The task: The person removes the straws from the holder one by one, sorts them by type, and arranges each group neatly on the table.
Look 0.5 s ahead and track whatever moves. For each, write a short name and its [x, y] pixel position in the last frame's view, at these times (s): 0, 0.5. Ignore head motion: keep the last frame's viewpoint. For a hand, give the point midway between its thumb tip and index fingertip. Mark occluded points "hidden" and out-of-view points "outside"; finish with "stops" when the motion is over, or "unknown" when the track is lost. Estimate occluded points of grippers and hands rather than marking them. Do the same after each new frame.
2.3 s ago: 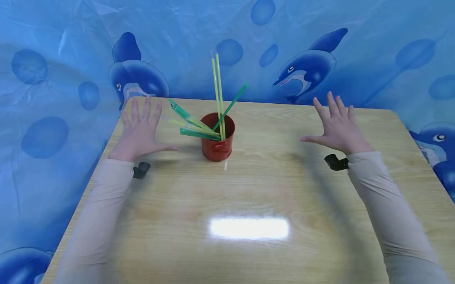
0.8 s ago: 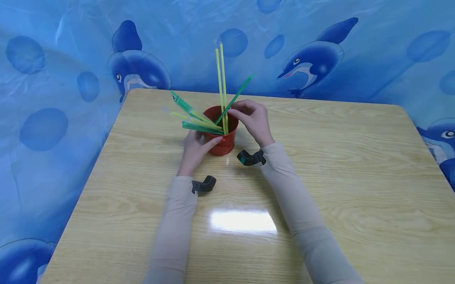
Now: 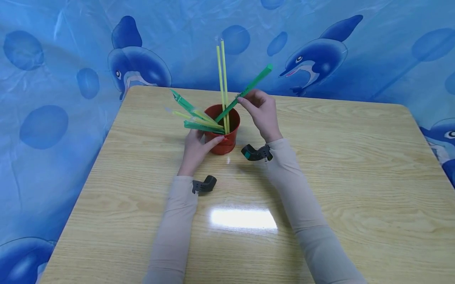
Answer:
green wrapped straw: [240, 96] [261, 84]
right hand: [242, 98] [261, 86]

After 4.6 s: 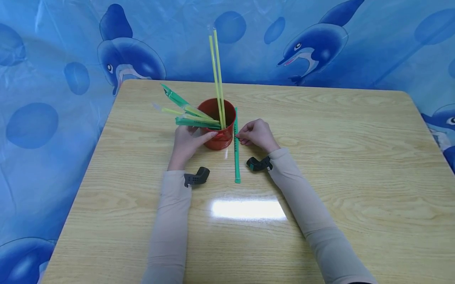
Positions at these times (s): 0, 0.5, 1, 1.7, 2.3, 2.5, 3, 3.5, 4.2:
green wrapped straw: [200, 124] [200, 124] [200, 124] [200, 124] [196, 126] [198, 127] [213, 120] [231, 109] [276, 88]
right hand: [242, 135] [244, 129] [238, 123] [209, 123] [202, 128] [203, 128] [217, 121] [235, 108] [282, 84]

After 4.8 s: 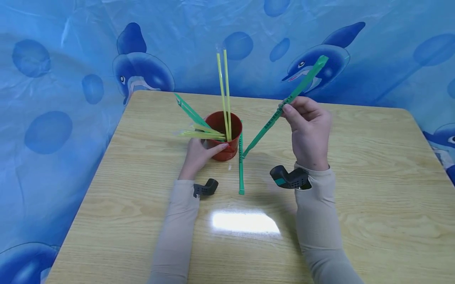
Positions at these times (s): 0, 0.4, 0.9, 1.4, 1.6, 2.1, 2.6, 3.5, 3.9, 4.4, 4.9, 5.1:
green wrapped straw: [282, 109] hidden [273, 131] [256, 143] [252, 150] [252, 153] [250, 157] [248, 158] [248, 160] [247, 160] [247, 161] [244, 165]
right hand: [289, 104] [277, 109] [268, 119] [258, 130] [257, 134] [254, 137] [253, 140] [250, 142] [250, 142] [253, 141] [253, 137] [254, 132]

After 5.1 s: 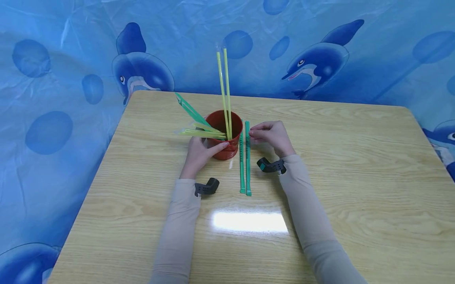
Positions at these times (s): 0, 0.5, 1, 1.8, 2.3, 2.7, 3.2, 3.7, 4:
green wrapped straw: [199, 117] [199, 117] [199, 117] [199, 117] [200, 118] [199, 118] [204, 113] [214, 104] [221, 96]
right hand: [254, 130] [249, 122] [237, 116] [210, 113] [204, 115] [204, 116] [209, 111] [218, 99] [225, 91]

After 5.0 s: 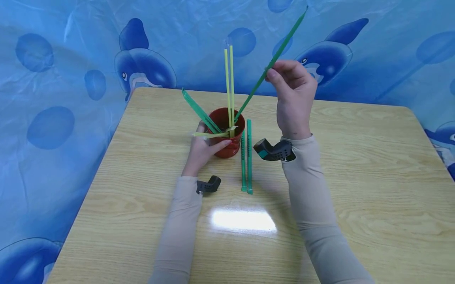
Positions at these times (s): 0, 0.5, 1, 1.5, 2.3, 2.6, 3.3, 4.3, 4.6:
green wrapped straw: [267, 72] [287, 76] [287, 99] [276, 117] [260, 143] [257, 149] [256, 156] stops
right hand: [274, 68] [293, 73] [295, 91] [287, 109] [269, 130] [264, 136] [260, 143] stops

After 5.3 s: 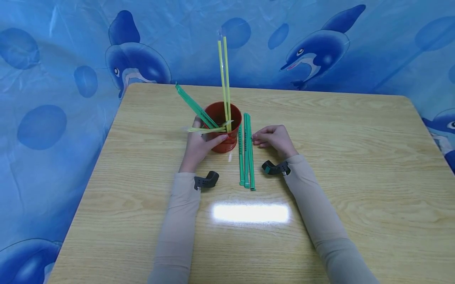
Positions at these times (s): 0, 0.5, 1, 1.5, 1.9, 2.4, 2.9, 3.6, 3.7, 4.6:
right hand: [258, 135] [258, 126] [253, 115] [239, 108] [227, 104] [215, 103] [209, 106] [204, 111] [205, 112] [208, 109]

